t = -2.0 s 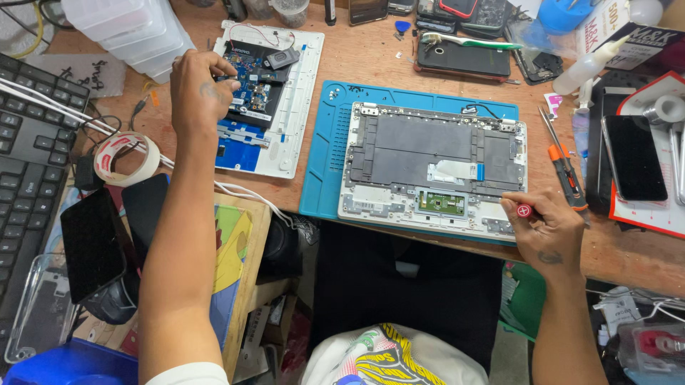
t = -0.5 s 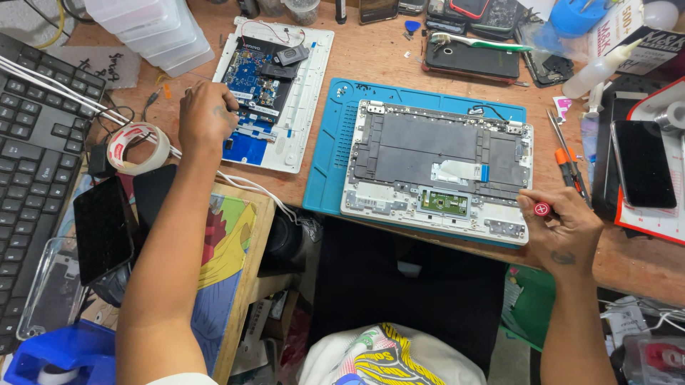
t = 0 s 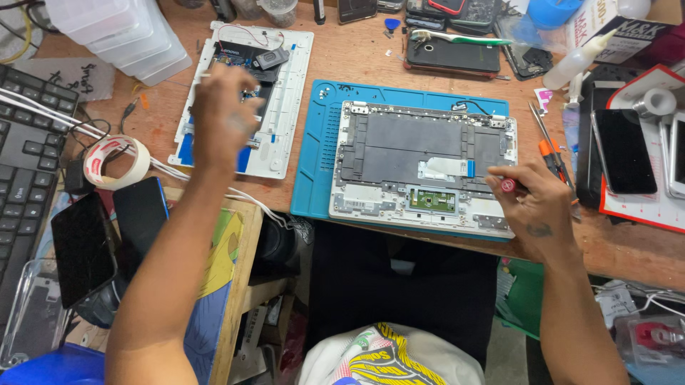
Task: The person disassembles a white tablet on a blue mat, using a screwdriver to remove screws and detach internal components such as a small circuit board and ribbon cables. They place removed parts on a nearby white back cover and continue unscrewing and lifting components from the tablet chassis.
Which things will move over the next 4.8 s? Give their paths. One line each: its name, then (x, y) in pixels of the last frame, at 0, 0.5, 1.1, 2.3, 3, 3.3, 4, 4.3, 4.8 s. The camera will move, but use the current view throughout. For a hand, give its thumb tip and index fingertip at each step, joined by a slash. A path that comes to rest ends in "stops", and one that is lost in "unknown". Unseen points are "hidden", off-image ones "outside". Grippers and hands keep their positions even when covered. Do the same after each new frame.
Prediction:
red-capped precision screwdriver: (507, 185) (492, 184) (517, 194) (554, 186) stops
small rectangular metal bracket: (432, 201) (432, 201) (436, 198) (436, 199) (438, 199) (439, 197) (441, 187) (421, 139) (299, 74)
left hand: (258, 105)/(252, 92) (414, 193)/(412, 181) (406, 188)/(402, 186) (407, 191)/(402, 190) (414, 192)/(411, 190) (417, 192)/(415, 192) (414, 184)/(414, 182) (387, 145)/(385, 145) (279, 82)/(274, 76)
right hand: (488, 181)/(493, 169) (481, 186)/(481, 176) (504, 188)/(507, 177) (539, 176)/(545, 177) stops

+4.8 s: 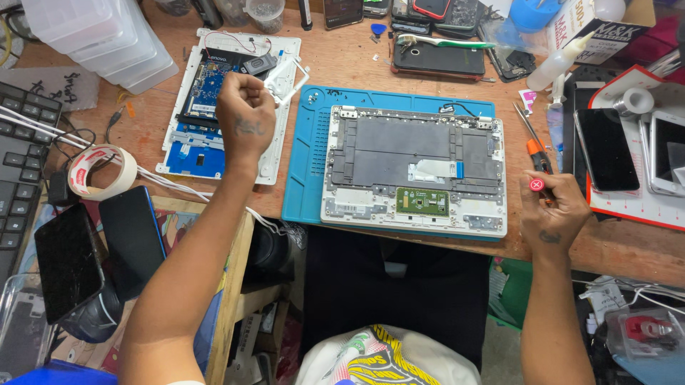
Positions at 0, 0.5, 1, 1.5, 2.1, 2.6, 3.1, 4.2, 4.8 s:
red-capped precision screwdriver: (536, 185) (536, 185) (536, 185) (534, 184) (533, 183) (533, 185) (529, 186) (531, 81) (525, 102)
small rectangular metal bracket: (285, 80) (267, 94) (273, 100) (276, 105) stops
left hand: (265, 89)/(261, 83) (254, 108)/(251, 92) (258, 120)/(259, 114) (289, 115)/(259, 100) (284, 122)/(260, 103) (289, 120)/(271, 101) (367, 162)/(362, 140) (363, 155)/(362, 137) (336, 133)/(336, 122)
right hand: (522, 176)/(528, 178) (523, 175)/(528, 179) (523, 176)/(528, 178) (521, 176)/(527, 179) (520, 177)/(526, 179) (522, 176)/(527, 178) (517, 177)/(524, 176) (522, 78)/(526, 70) (522, 102)/(526, 98)

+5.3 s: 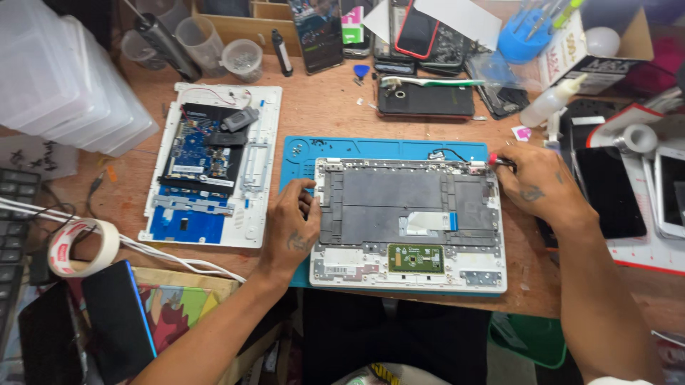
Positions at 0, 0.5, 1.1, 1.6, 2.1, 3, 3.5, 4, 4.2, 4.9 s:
red-capped precision screwdriver: (491, 159) (490, 165) (487, 162) (487, 161) (487, 161) (491, 161) (534, 131) (440, 189) (447, 189) (482, 156)
left hand: (317, 200)/(315, 186) (317, 204)/(313, 192) (318, 204)/(312, 188) (402, 324)/(383, 305) (385, 306)/(375, 292) (384, 299)/(370, 276) (389, 300)/(378, 280) (366, 272)/(356, 249) (336, 229)/(320, 216) (309, 244)/(298, 259)
right hand: (498, 163)/(498, 156) (496, 171)/(497, 162) (493, 168)/(492, 160) (491, 166)/(492, 158) (490, 169)/(489, 159) (497, 166)/(492, 155) (514, 131)/(518, 143) (444, 195)/(438, 180) (452, 193)/(444, 177) (482, 163)/(484, 155)

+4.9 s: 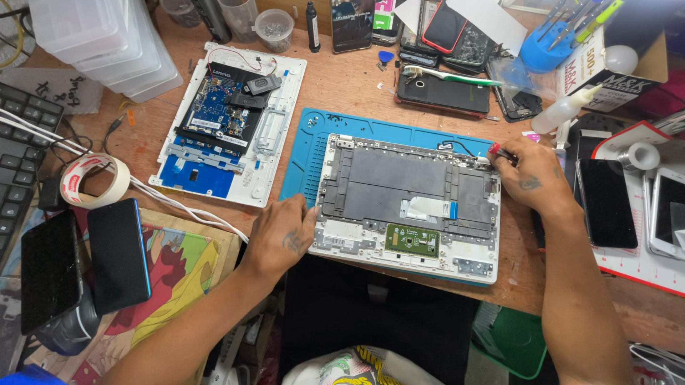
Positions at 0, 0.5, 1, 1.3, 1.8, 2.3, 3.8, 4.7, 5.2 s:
red-capped precision screwdriver: (495, 150) (493, 147) (404, 263) (412, 269) (420, 270) (423, 270) (521, 269) (503, 351) (486, 348)
white laptop with exposed chassis: (408, 205) (408, 205) (405, 201) (404, 205) (405, 209) (408, 206) (400, 221) (408, 252) (396, 243)
left hand: (315, 208)/(303, 222) (314, 211)/(305, 221) (310, 213)/(303, 229) (311, 212)/(300, 228) (300, 216)/(308, 220) (310, 224)/(306, 222) (325, 249)/(307, 229) (333, 243)/(321, 223) (336, 209)/(327, 212)
right hand: (493, 156)/(496, 149) (489, 151)/(494, 144) (394, 286)/(389, 249) (404, 281)/(400, 255) (412, 271)/(404, 254) (417, 267)/(409, 253) (486, 256)/(488, 235) (477, 335)/(468, 307) (471, 326)/(468, 305)

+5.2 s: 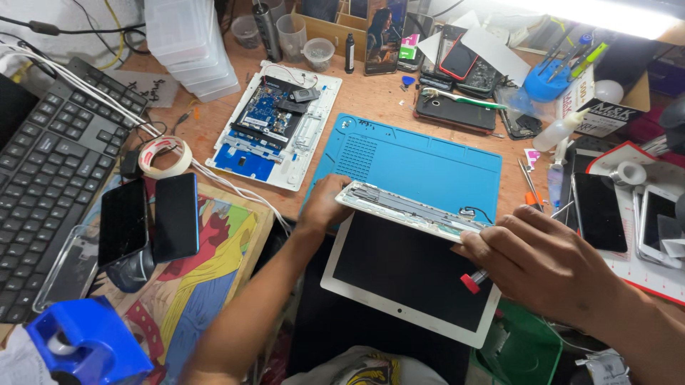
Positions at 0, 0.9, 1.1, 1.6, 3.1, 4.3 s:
red-capped precision screwdriver: (483, 274) (496, 364) outside outside (589, 293) (566, 300)
white laptop with exposed chassis: (412, 214) (424, 315) (415, 336) (403, 360) (410, 338) (414, 341)
left hand: (360, 195)/(352, 199) (330, 255)/(343, 254) (328, 272)/(339, 268) (325, 303)/(333, 293) (328, 261)/(341, 253) (468, 241)/(469, 231)
right hand: (471, 260)/(468, 240) outside/(434, 376) outside outside (577, 297)/(566, 291) (545, 297)/(574, 274)

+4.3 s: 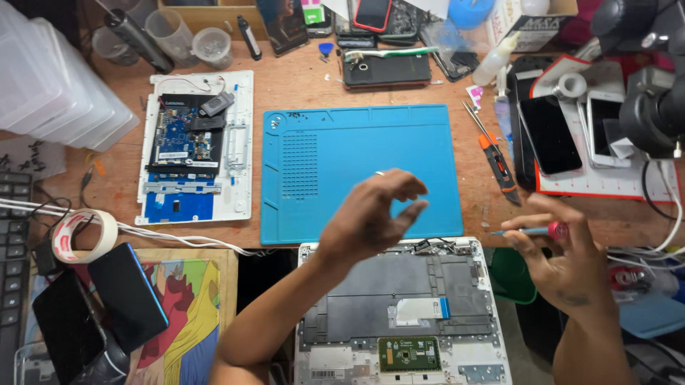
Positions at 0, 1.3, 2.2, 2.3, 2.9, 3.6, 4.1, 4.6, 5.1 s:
red-capped precision screwdriver: (534, 231) (487, 235) (483, 239) (481, 242) (478, 242) (488, 239) (484, 228) (498, 241) (516, 236)
left hand: (427, 205)/(425, 192) (454, 257)/(451, 231) (453, 258)/(448, 235) (452, 257)/(448, 235) (452, 258)/(449, 236) (450, 254)/(446, 233) (450, 246)/(465, 229) (466, 254)/(469, 247) (458, 249)/(462, 245)
right hand: (515, 233)/(537, 203) (470, 242)/(489, 207) (471, 251)/(481, 219) (472, 255)/(487, 223) (467, 250)/(480, 228) (482, 247)/(492, 227) (485, 239)/(495, 214) (487, 247)/(500, 228) (524, 242)/(544, 222)

